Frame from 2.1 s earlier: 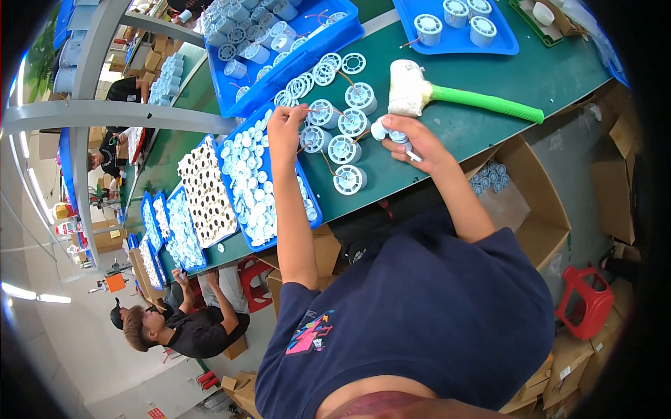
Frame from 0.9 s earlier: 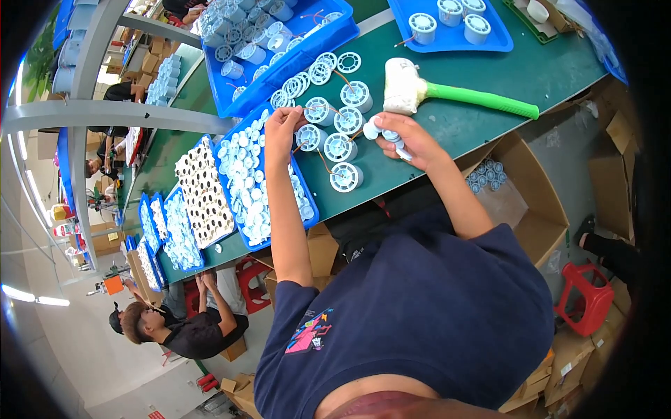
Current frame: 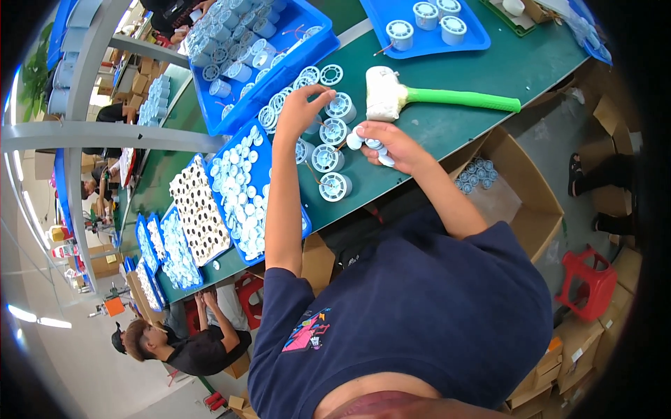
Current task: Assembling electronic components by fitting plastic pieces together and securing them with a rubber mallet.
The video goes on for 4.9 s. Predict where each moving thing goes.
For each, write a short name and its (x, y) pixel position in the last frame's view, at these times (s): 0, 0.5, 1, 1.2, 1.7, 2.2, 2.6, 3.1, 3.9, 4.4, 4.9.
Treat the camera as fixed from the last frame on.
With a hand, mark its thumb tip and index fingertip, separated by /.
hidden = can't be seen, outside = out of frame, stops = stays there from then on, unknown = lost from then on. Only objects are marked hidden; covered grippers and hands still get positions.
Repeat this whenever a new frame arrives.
handful of small white discs: (370, 145) (370, 145) (371, 145) (371, 146) (372, 146) (373, 142) (375, 145) (363, 161) (368, 161) (369, 163) (356, 159)
left hand: (332, 95)/(328, 95) (328, 89)/(324, 96) (318, 96)/(312, 100) (313, 112)/(308, 106) (321, 125)/(322, 122) (290, 155)/(289, 150) (343, 187)/(323, 177) (295, 180)/(286, 172) (289, 162)/(290, 159) (283, 168)/(274, 161) (335, 161)/(331, 155)
right hand: (360, 129)/(357, 136) (358, 131)/(355, 137) (358, 130)/(354, 137) (357, 131)/(353, 138) (358, 132)/(355, 137) (363, 128)/(358, 134) (364, 131)/(359, 136) (350, 147)/(347, 152) (357, 149)/(353, 155) (360, 150)/(355, 156) (344, 146)/(341, 148)

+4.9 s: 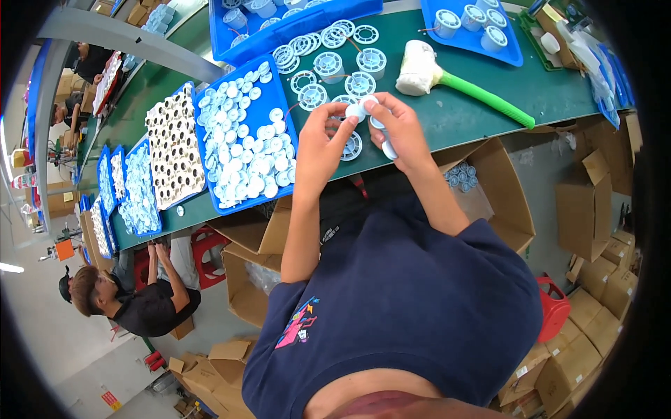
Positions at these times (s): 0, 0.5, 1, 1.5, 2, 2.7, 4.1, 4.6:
handful of small white discs: (375, 120) (393, 120) (382, 134) (383, 134) (382, 112) (376, 126) (379, 131) (400, 127)
left hand: (352, 117)/(346, 110) (343, 106)/(340, 94) (333, 139)/(334, 131) (361, 155)/(354, 138) (341, 132)/(336, 121) (372, 129)/(368, 106) (377, 138)/(378, 118) (349, 86)/(349, 74)
right hand: (368, 104)/(362, 105) (387, 99)/(380, 99) (373, 106)/(363, 111) (378, 104)/(367, 109) (386, 89)/(374, 92) (385, 97)/(360, 109) (384, 96)/(354, 104) (407, 90)/(379, 102)

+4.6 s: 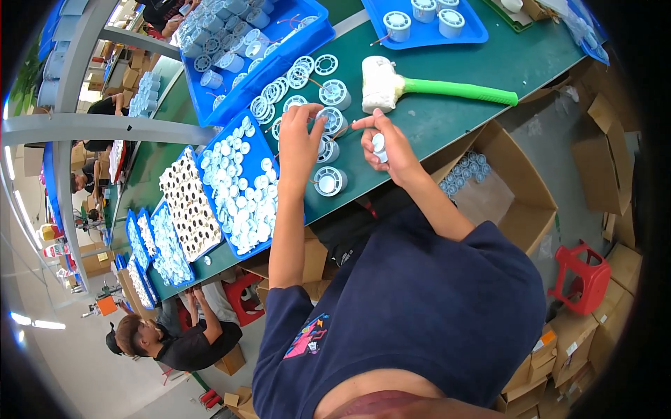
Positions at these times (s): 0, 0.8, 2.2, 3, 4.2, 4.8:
handful of small white discs: (380, 147) (363, 151) hidden hidden hidden hidden
light blue slotted plastic ring: hidden hidden hidden hidden (383, 131) (362, 171)
left hand: (323, 120)/(320, 109) (362, 154)/(359, 140) (339, 183)/(331, 171) (284, 221)/(274, 215) (357, 190)/(311, 177) (368, 183)/(320, 177)
right hand: (377, 109)/(355, 128) (364, 115)/(338, 132) (325, 168)/(315, 161) (282, 105)/(273, 101) (381, 148)/(383, 124) (362, 190)/(354, 154)

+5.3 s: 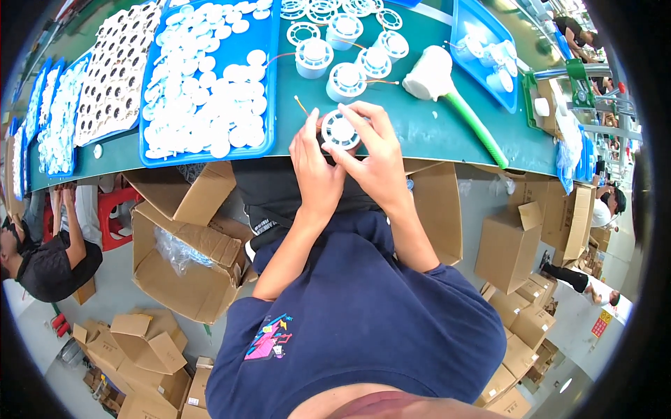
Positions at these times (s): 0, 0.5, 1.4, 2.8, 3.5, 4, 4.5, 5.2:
rubber mallet with green handle: (451, 95) (451, 95) (476, 149) (474, 123) (493, 180) (498, 126) (487, 136) (487, 136)
light blue cylindrical housing with wire: (339, 132) (339, 135) (399, 126) (405, 125) (490, 76) (489, 66) stops
light blue cylindrical housing with wire: (346, 83) (346, 83) (346, 83) (346, 83) (346, 83) (346, 83) (346, 83) (373, 127)
light blue slotted plastic ring: (341, 128) (342, 132) (403, 123) (410, 124) (493, 75) (494, 63) (494, 63) hidden
light blue slotted plastic ring: (389, 19) (389, 19) (389, 19) (389, 19) (389, 19) (389, 19) (385, 18) (404, 133)
left hand: (352, 145)/(312, 112) (349, 146)/(321, 115) (401, 145)/(392, 103) (404, 144)/(382, 88) (489, 90)/(486, 62) (483, 116)/(486, 88) (354, 110)/(313, 76) (374, 148)/(351, 94)
right hand: (333, 149)/(344, 108) (332, 151)/(342, 113) (472, 157)/(463, 160) (456, 123)/(473, 119) (476, 191)/(478, 188) (460, 135)/(470, 121) (383, 31)/(385, 22) (379, 144)/(408, 118)

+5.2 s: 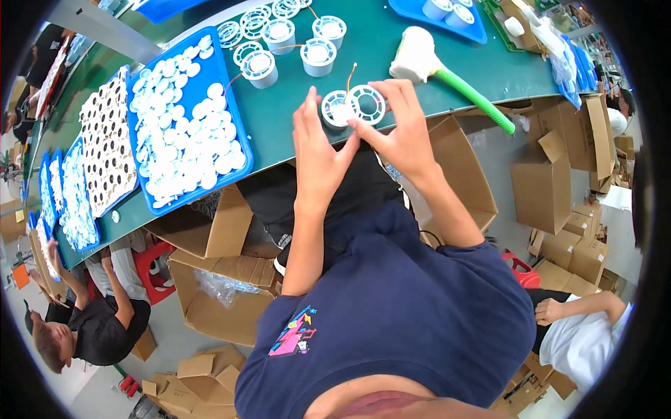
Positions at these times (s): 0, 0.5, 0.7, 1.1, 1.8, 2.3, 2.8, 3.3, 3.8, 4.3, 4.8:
rubber mallet with green handle: (440, 73) (440, 73) (440, 73) (440, 73) (422, 91) (421, 83) (401, 81) (355, 86) (399, 146) (435, 81) (409, 49)
light blue cylindrical housing with wire: (338, 111) (352, 116) (353, 115) (354, 114) (350, 116) (341, 111) (341, 114) (340, 114) (339, 108) (341, 113) (344, 110)
light blue slotted plastic ring: (366, 105) (351, 113) (353, 111) (354, 111) (350, 112) (342, 108) (342, 111) (341, 111) (339, 103) (342, 110) (345, 105)
left hand: (354, 130)/(309, 89) (360, 132)/(325, 97) (361, 131)/(327, 98) (371, 129)/(334, 101) (368, 129)/(334, 96) (360, 125)/(317, 88) (360, 129)/(309, 91) (361, 127)/(298, 94) (354, 126)/(302, 91) (359, 128)/(315, 95) (353, 125)/(327, 105)
right hand: (352, 125)/(371, 88) (338, 132)/(361, 98) (339, 130)/(361, 99) (348, 126)/(366, 96) (434, 107)/(432, 104) (437, 93)/(433, 96) (413, 89)/(410, 71) (374, 89)/(368, 56) (422, 154)/(403, 121) (437, 87)/(441, 63) (346, 130)/(340, 95)

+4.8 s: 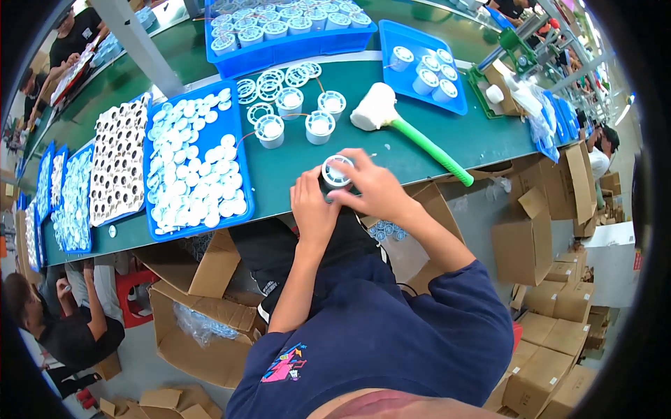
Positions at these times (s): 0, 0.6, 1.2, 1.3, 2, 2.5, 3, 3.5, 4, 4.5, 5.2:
rubber mallet with green handle: (398, 125) (398, 125) (398, 125) (398, 125) (398, 125) (398, 125) (398, 125) (397, 122) (377, 138) (396, 160) (347, 165)
light blue cylindrical housing with wire: (337, 174) (415, 73) stops
light blue cylindrical housing with wire: (320, 127) (320, 127) (319, 165) (318, 166) (318, 166) (319, 166) (319, 166) (321, 165) (320, 165) (321, 165) (309, 175)
light blue slotted plastic ring: (338, 170) (415, 70) stops
light blue slotted plastic ring: (310, 70) (310, 70) (300, 71) (306, 69) (356, 162) (314, 164) (314, 163) (316, 164) (315, 163) (316, 165) hidden
left hand: (342, 188)/(322, 167) (340, 133)/(306, 106) (335, 174)/(311, 144) (333, 175)/(310, 145) (331, 180)/(302, 146) (331, 178)/(296, 145) (332, 178)/(297, 146) (339, 176)/(311, 151) (339, 178)/(311, 151) (336, 179)/(311, 150) (333, 177)/(287, 141)
right hand: (336, 191)/(335, 160) (406, 79)/(417, 63) (314, 80)/(307, 72) (318, 79)/(313, 71) (362, 179)/(361, 154) (312, 181)/(325, 148) (309, 177)/(330, 149) (398, 123)/(418, 110) (390, 154)/(392, 159) (400, 177)/(403, 179) (366, 179)/(373, 148)

